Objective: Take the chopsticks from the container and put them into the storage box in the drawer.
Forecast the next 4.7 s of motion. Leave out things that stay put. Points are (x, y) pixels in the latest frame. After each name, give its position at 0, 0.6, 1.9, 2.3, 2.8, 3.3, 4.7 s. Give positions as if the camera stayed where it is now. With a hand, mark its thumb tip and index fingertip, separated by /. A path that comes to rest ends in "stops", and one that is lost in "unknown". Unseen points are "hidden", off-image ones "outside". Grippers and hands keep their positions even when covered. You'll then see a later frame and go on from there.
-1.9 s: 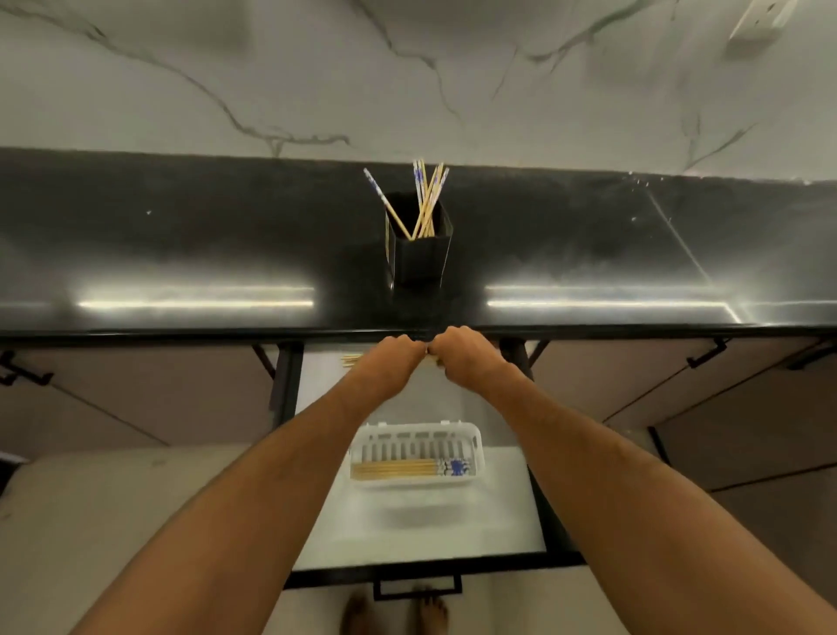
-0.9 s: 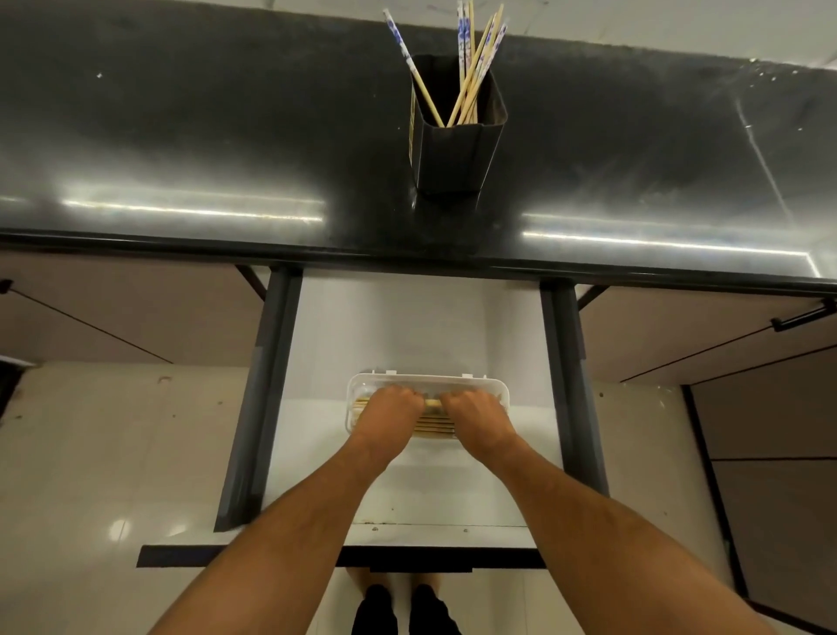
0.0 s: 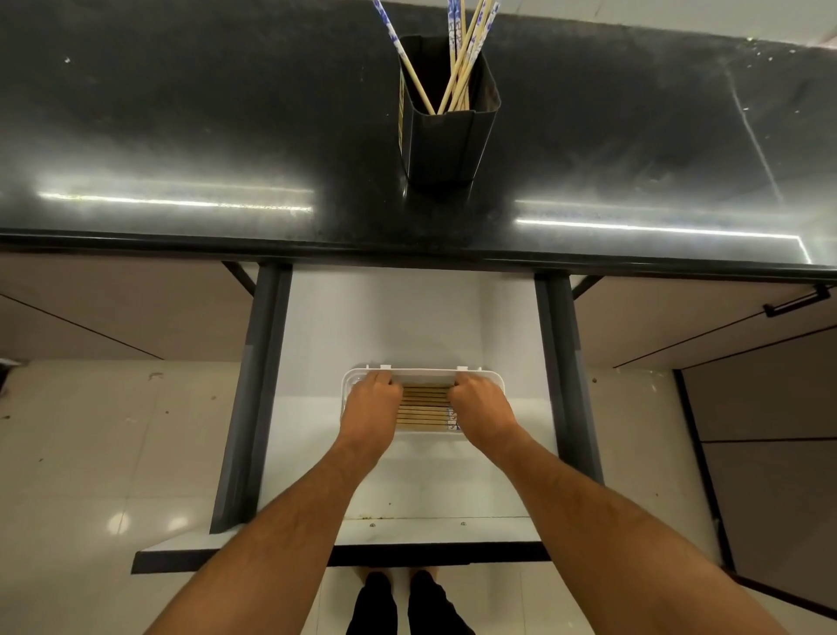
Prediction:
left hand: (400, 402)/(399, 376) (397, 393)/(399, 381) (340, 369)/(354, 379) (376, 267)/(368, 257) (412, 54)/(409, 67) (393, 11)/(395, 35) (460, 8)/(454, 24)
right hand: (455, 409)/(454, 397) (452, 403)/(448, 389) (503, 356)/(493, 379) (493, 275)/(512, 264) (498, 69)/(514, 64) outside outside

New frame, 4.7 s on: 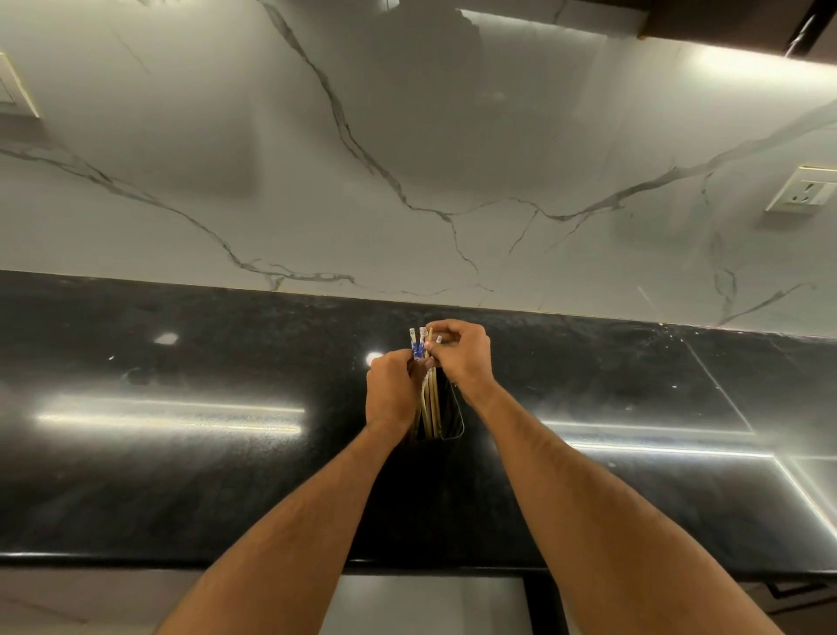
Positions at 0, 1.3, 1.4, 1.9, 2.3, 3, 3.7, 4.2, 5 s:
bunch of wooden chopsticks with blue-patterned ends: (429, 390) (429, 353) (432, 350) (414, 368) (416, 367) (408, 360) (421, 350) (433, 348) (386, 413)
left hand: (428, 361)/(424, 371) (425, 314)/(444, 306) (431, 308)/(447, 306) (389, 305)/(403, 304) (358, 343)/(372, 323) (352, 336)/(361, 322) (395, 313)/(404, 303) (428, 333)/(442, 319) (420, 412)/(430, 411)
right hand: (430, 347)/(430, 329) (429, 294)/(433, 282) (435, 288)/(436, 278) (507, 258)/(507, 263) (548, 307)/(571, 292) (482, 381)/(492, 383) (538, 397)/(469, 401) (521, 393)/(442, 384) (463, 400)/(437, 353)

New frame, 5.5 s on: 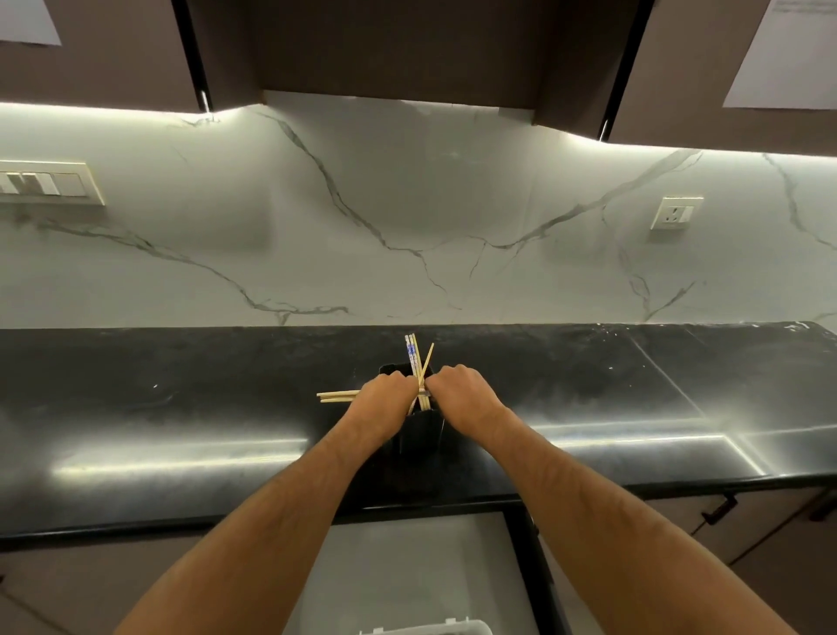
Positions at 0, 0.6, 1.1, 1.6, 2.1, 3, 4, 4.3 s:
bunch of wooden chopsticks with blue-patterned ends: (390, 393) (397, 508) (418, 633) outside outside outside hidden hidden
white plastic storage box: (429, 631) (429, 631) (429, 631) (429, 631) (429, 631) (429, 631) (429, 631) outside
left hand: (403, 405)/(410, 394) (370, 516)/(380, 510) outside outside outside outside outside/(370, 625) outside
right hand: (436, 394)/(437, 388) (436, 515)/(431, 507) outside/(452, 634) outside outside outside (461, 619)/(465, 632) (510, 608)/outside

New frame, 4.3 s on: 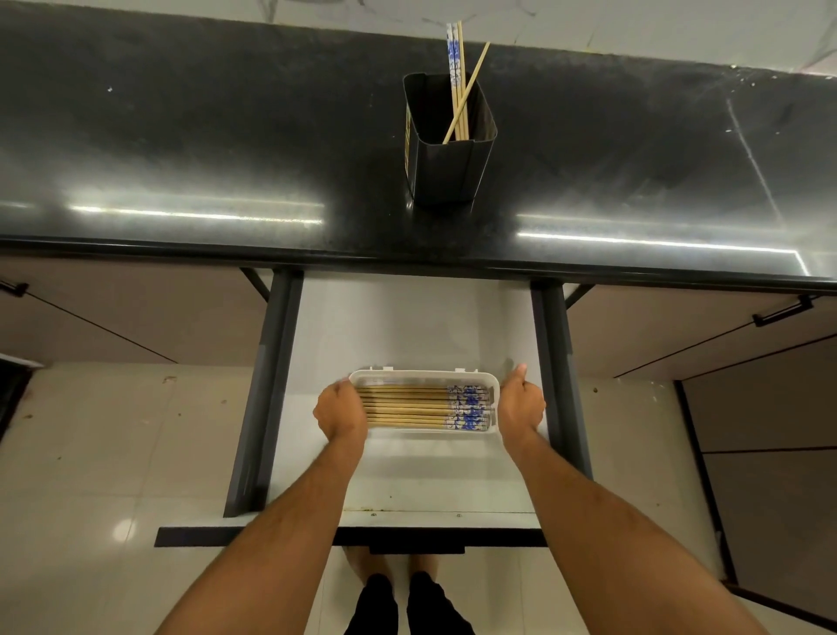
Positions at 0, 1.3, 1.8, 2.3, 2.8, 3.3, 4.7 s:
bunch of wooden chopsticks with blue-patterned ends: (460, 109) (460, 109) (460, 109) (463, 102) (468, 98) (471, 52) outside
left hand: (341, 381)/(356, 388) (387, 165)/(372, 148) (441, 49)/(428, 40) (449, 40)/(450, 52) (457, 43)/(465, 45) (479, 21)/(488, 28) outside
right hand: (523, 368)/(498, 390) (492, 185)/(518, 161) (482, 66)/(506, 37) (470, 49)/(470, 59) (461, 41)/(466, 26) outside outside

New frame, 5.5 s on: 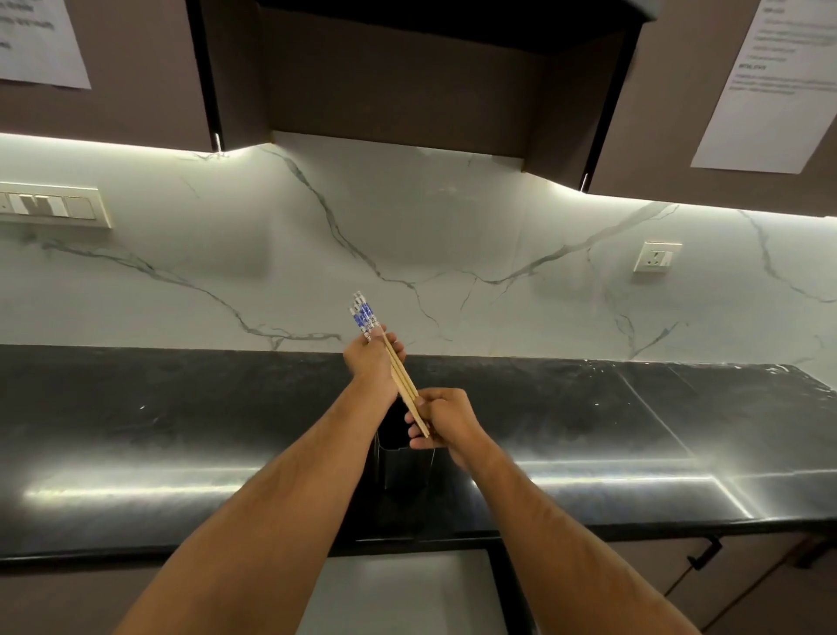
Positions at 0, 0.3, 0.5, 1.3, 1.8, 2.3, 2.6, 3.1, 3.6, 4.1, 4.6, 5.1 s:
bunch of wooden chopsticks with blue-patterned ends: (394, 365) (404, 358) (414, 362) (409, 374) (414, 386) (412, 392) (411, 397) (413, 408) (412, 419) (398, 466) (395, 542) outside
left hand: (377, 334)/(390, 331) (397, 323)/(405, 325) (409, 331)/(416, 330) (412, 368)/(422, 366) (418, 384)/(429, 382) (417, 390)/(428, 387) (416, 394)/(427, 391) (411, 416)/(421, 420) (407, 430)/(409, 432) (381, 475)/(391, 467) (372, 557)/(382, 548) outside
right hand: (424, 408)/(407, 402) (457, 397)/(411, 417) (452, 403)/(401, 400) (426, 319)/(445, 280) (430, 338)/(433, 307) (423, 340)/(432, 308) (426, 345)/(432, 318) (447, 363)/(461, 342) (449, 376)/(464, 357) (427, 473)/(422, 469) (424, 551)/(422, 546) outside

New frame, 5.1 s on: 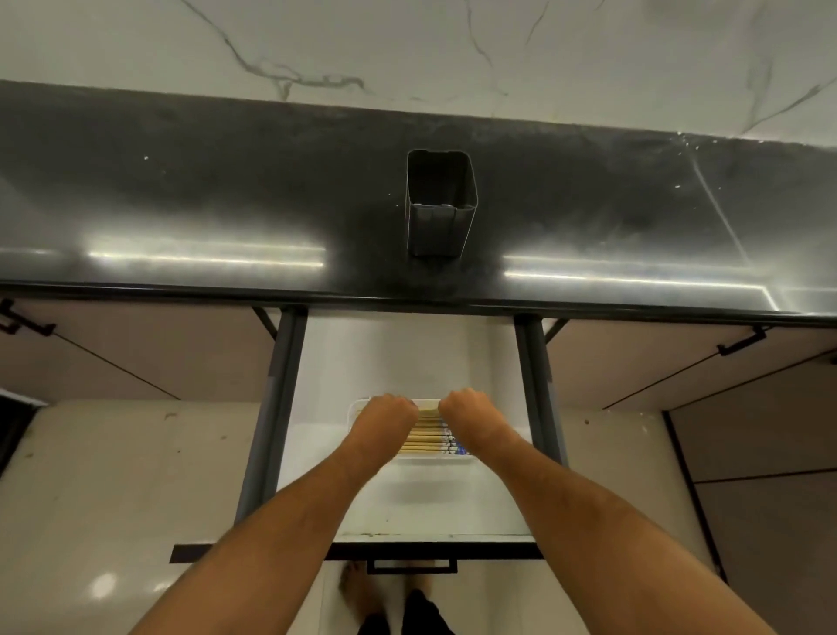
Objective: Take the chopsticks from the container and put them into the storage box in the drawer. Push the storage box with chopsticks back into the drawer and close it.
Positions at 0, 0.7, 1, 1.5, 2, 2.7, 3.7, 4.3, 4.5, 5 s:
left hand: (395, 417)/(403, 414) (390, 433)/(396, 427) (389, 438)/(396, 420) (389, 440)/(396, 411) (404, 426)/(399, 404) (348, 409)/(360, 409) (353, 412)/(356, 414) (379, 474)/(368, 449) (389, 528)/(376, 496) outside/(358, 603)
right hand: (453, 418)/(454, 417) (445, 429)/(446, 432) (450, 428)/(444, 428) (454, 429)/(449, 426) (445, 408)/(452, 408) (483, 414)/(478, 416) (474, 410)/(482, 414) (457, 466)/(474, 435) (461, 515)/(480, 475) outside/(468, 587)

